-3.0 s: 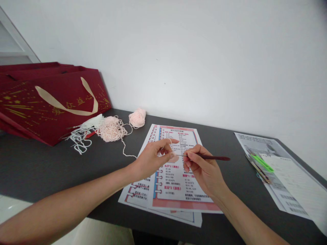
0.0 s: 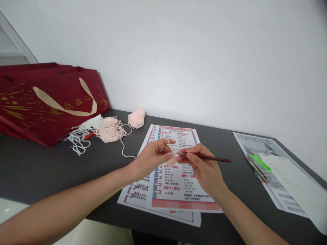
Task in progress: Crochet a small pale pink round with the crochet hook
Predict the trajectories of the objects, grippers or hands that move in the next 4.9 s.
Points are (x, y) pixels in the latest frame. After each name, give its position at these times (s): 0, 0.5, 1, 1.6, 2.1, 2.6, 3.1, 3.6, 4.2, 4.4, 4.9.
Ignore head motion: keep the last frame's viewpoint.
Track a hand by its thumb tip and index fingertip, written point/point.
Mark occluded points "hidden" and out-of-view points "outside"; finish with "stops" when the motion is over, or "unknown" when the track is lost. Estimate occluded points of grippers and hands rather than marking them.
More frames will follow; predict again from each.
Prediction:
dark red crochet hook: (203, 157) (207, 167) (203, 171) (204, 173) (196, 172) (191, 181) (184, 187) (183, 185) (194, 180) (198, 171) (185, 189)
left hand: (176, 155)/(176, 144) (176, 153)/(174, 144) (176, 154)/(174, 144) (173, 153)/(173, 143) (171, 153)/(172, 144) (170, 153)/(171, 144) (170, 152)/(172, 143) (172, 151)/(171, 142) (168, 152)/(175, 144) (166, 153)/(175, 150) (170, 152)/(173, 141)
right hand: (188, 154)/(189, 154) (186, 159)/(185, 158) (184, 162)/(183, 159) (183, 163)/(181, 161) (179, 163)/(177, 164) (176, 164)/(173, 165) (174, 170)/(168, 172) (174, 170)/(168, 171) (178, 165)/(175, 166) (180, 160)/(179, 162) (175, 170)/(170, 171)

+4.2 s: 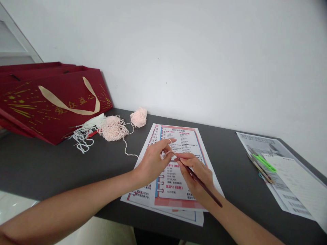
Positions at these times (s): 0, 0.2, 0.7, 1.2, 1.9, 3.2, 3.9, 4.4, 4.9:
dark red crochet hook: (197, 180) (202, 171) (189, 188) (203, 158) (207, 157) (188, 194) (190, 186) (195, 180) (197, 179)
left hand: (170, 152)/(178, 143) (169, 152)/(178, 149) (173, 151)/(175, 140) (176, 151)/(176, 142) (178, 151)/(177, 141) (174, 152)/(176, 141) (176, 154)/(175, 141) (180, 155)/(177, 140) (179, 152)/(176, 137)
right hand: (181, 164)/(179, 166) (183, 160)/(182, 161) (178, 169)/(173, 171) (188, 152)/(189, 154) (193, 152)/(194, 153) (176, 171)/(174, 180) (177, 166)/(172, 169) (180, 163)/(178, 166) (181, 161)/(179, 162)

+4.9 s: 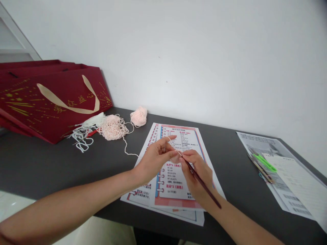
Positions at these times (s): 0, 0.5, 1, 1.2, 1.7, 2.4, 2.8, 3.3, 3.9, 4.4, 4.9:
dark red crochet hook: (198, 178) (205, 159) (204, 179) (209, 158) (204, 155) (200, 180) (205, 178) (215, 160) (218, 163) (204, 153) (202, 160)
small pale pink crocheted round: (174, 157) (173, 153) (173, 151) (172, 150) (176, 157) (176, 165) (177, 164) (173, 158) (169, 162) (174, 160) (179, 166)
left hand: (179, 151)/(177, 136) (174, 148)/(176, 140) (175, 149)/(173, 150) (174, 148)/(172, 150) (179, 152)/(177, 149) (184, 158)/(182, 143) (182, 157)/(184, 147) (177, 153)/(181, 142) (174, 158)/(183, 148) (180, 156)/(183, 144) (185, 160)/(186, 148)
right hand: (182, 160)/(180, 161) (190, 151)/(194, 157) (186, 165)/(185, 166) (193, 151)/(194, 158) (190, 149)/(194, 155) (182, 164)/(181, 165) (184, 162)/(184, 163) (193, 155)/(196, 155) (193, 161)/(196, 161) (191, 151)/(194, 154) (182, 159)/(183, 156)

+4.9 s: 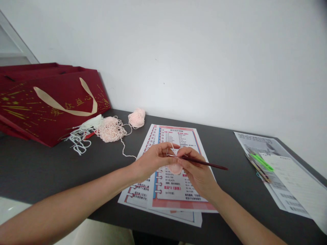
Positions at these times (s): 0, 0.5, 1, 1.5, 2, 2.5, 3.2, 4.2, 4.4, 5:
dark red crochet hook: (198, 161) (212, 149) (226, 146) (214, 154) (213, 157) (204, 165) (212, 158) (205, 158) (208, 160) (211, 175)
small pale pink crocheted round: (175, 167) (211, 158) (230, 153) (207, 166) (202, 170) (190, 184) (192, 168) (177, 163) (176, 163) (172, 158)
left hand: (181, 161)/(183, 149) (166, 137)/(170, 140) (141, 128)/(145, 130) (79, 123)/(95, 122) (187, 135)/(198, 150) (158, 117)/(179, 120) (180, 153)/(190, 160) (182, 157)/(180, 142) (181, 158)/(180, 143) (175, 153)/(176, 139)
right hand: (178, 160)/(179, 157) (206, 151)/(209, 146) (224, 147)/(227, 143) (202, 158)/(203, 154) (200, 161)/(200, 157) (186, 178)/(188, 172) (192, 160)/(195, 156) (188, 155)/(191, 157) (189, 156)/(193, 158) (187, 163)/(188, 164)

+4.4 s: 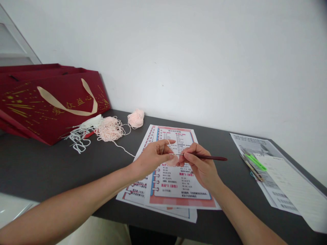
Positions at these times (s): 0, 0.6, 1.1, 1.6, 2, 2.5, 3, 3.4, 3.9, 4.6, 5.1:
dark red crochet hook: (202, 157) (205, 171) (198, 172) (195, 171) (182, 186) (185, 177) (188, 179) (194, 168) (196, 155) (200, 162) (200, 158)
small pale pink crocheted round: (172, 161) (169, 156) (167, 155) (166, 154) (167, 154) (167, 155) (170, 157) (170, 156) (164, 150) stops
left hand: (177, 156)/(177, 142) (171, 151)/(173, 139) (169, 151)/(171, 139) (168, 150)/(172, 140) (169, 150)/(170, 138) (169, 150)/(170, 139) (174, 152)/(175, 143) (175, 148)/(172, 137) (168, 147)/(173, 145) (169, 147)/(172, 146) (169, 147)/(170, 149)
right hand: (185, 154)/(188, 156) (182, 160)/(184, 162) (179, 160)/(181, 163) (179, 158)/(179, 162) (174, 166)/(170, 172) (173, 162)/(170, 166) (176, 162)/(172, 167) (178, 155)/(178, 157) (182, 148)/(185, 153) (181, 154)/(182, 156) (183, 152)/(184, 153)

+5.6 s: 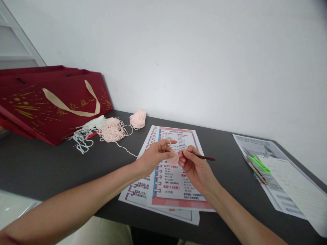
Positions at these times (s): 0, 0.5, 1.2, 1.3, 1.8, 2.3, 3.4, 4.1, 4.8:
dark red crochet hook: (196, 156) (191, 182) (206, 162) (207, 162) (208, 160) (209, 161) (210, 162) (202, 171) (192, 182)
small pale pink crocheted round: (173, 159) (173, 163) (170, 157) (169, 157) (167, 158) (164, 162) (171, 158) (170, 156) (169, 156)
left hand: (177, 154)/(178, 143) (179, 157)/(178, 144) (174, 152)/(177, 143) (174, 152)/(177, 144) (173, 155)/(178, 146) (170, 158)/(178, 152) (178, 153)/(177, 144) (174, 152)/(176, 146) (172, 153)/(175, 150)
right hand: (183, 152)/(188, 155) (179, 165)/(176, 169) (187, 156)/(189, 156) (187, 155)/(189, 156) (189, 157)/(192, 158) (189, 160)/(192, 160) (189, 155)/(192, 159) (182, 158)/(185, 164) (178, 168)/(178, 171)

